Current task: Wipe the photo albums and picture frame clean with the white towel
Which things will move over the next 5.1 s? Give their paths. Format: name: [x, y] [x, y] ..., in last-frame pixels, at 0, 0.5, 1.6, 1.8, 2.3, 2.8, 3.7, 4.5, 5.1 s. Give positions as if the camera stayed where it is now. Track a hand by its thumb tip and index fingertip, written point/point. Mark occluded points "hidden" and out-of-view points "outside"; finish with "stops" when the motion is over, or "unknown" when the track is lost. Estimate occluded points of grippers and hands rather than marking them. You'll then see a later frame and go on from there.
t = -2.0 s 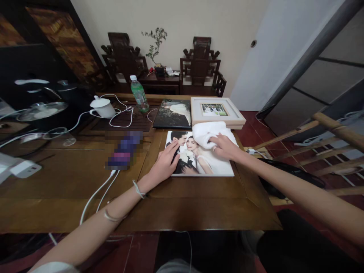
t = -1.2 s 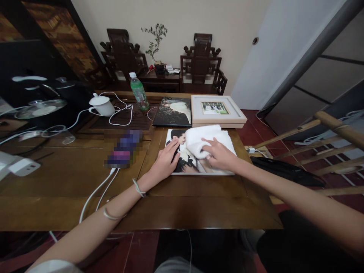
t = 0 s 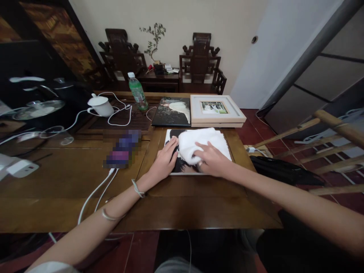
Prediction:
white towel: [203, 146] [199, 136] [198, 135] [202, 146] [211, 158] [192, 150] [201, 134] [221, 137] [221, 147]
left hand: [177, 152]/[180, 140] [177, 152]/[180, 140] [177, 151]/[180, 140] [176, 151]/[180, 139] [176, 151]/[180, 140] [168, 142]/[173, 133] [178, 153]/[183, 142] stops
right hand: [201, 161]/[192, 156] [195, 148]/[187, 145] [194, 149]/[182, 144] [201, 164]/[188, 161] [214, 178]/[200, 175] [189, 171]/[177, 170] [196, 141]/[186, 142] [226, 151]/[216, 149] [225, 162]/[215, 161]

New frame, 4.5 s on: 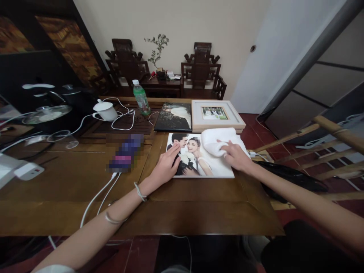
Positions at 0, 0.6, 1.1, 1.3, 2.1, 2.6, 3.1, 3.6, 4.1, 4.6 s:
white towel: [222, 142] [221, 152] [218, 143] [225, 163] [213, 139] [222, 180] [205, 137] [211, 160] [208, 157] [204, 149]
right hand: [226, 155]/[216, 154] [226, 167]/[216, 166] [219, 157]/[210, 154] [229, 185]/[219, 187] [214, 151]/[205, 149] [231, 211]/[218, 210] [203, 146]/[194, 146] [213, 181]/[201, 179] [208, 173]/[199, 170] [200, 166]/[191, 160]

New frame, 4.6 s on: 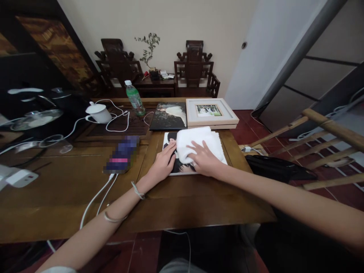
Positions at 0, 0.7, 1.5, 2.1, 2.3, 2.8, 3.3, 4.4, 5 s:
white towel: [199, 146] [204, 146] [205, 152] [176, 134] [189, 134] [219, 154] [210, 140] [211, 147] [211, 143]
right hand: [196, 162]/[187, 157] [202, 162]/[193, 159] [206, 169]/[199, 165] [171, 139]/[166, 141] [186, 140]/[182, 143] [220, 171]/[215, 173] [209, 155]/[204, 152] [213, 160]/[206, 158] [210, 158]/[206, 157]

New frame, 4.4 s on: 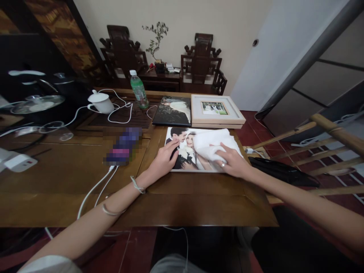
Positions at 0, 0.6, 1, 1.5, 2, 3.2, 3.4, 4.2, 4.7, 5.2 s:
white towel: [216, 146] [216, 142] [219, 164] [208, 133] [214, 169] [210, 162] [210, 159] [205, 148] [206, 150] [192, 154]
left hand: [179, 151]/[182, 144] [179, 151]/[183, 144] [179, 151]/[182, 144] [178, 151]/[183, 144] [179, 151]/[182, 143] [179, 151]/[183, 143] [179, 151]/[183, 143] [178, 150]/[182, 139] [179, 151]/[181, 139] [167, 140]/[174, 131]
right hand: [217, 159]/[210, 157] [214, 157]/[210, 156] [220, 185]/[213, 183] [202, 142]/[196, 138] [213, 190]/[206, 189] [210, 184]/[200, 182] [211, 177]/[201, 175] [201, 164]/[195, 161] [204, 164]/[197, 161] [186, 176]/[177, 174]

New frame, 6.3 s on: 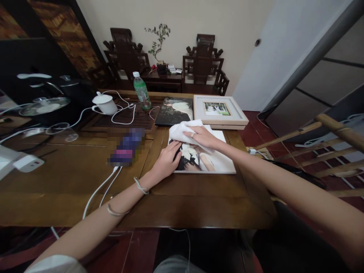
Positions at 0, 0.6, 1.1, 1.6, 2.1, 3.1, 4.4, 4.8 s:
white towel: [189, 133] [229, 156] [223, 138] [229, 160] [221, 138] [221, 139] [221, 133] [225, 155]
right hand: [184, 132]/[181, 135] [232, 171]/[228, 172] [223, 144]/[221, 148] [234, 178]/[228, 178] [220, 144]/[220, 148] [222, 146]/[223, 151] [217, 129]/[215, 132] [227, 166]/[226, 170]

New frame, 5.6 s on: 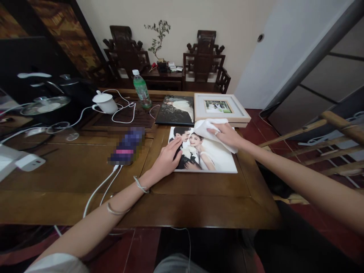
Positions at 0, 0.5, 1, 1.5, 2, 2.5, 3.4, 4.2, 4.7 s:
white towel: [214, 132] [220, 165] [211, 148] [210, 137] [213, 163] [204, 130] [208, 144] [211, 169] [201, 134]
right hand: [209, 128]/[207, 130] [217, 178]/[211, 177] [204, 148]/[205, 155] [200, 144]/[196, 144] [209, 177]/[203, 175] [195, 131]/[195, 136] [201, 149]/[198, 151] [210, 189]/[200, 190] [191, 132]/[188, 136]

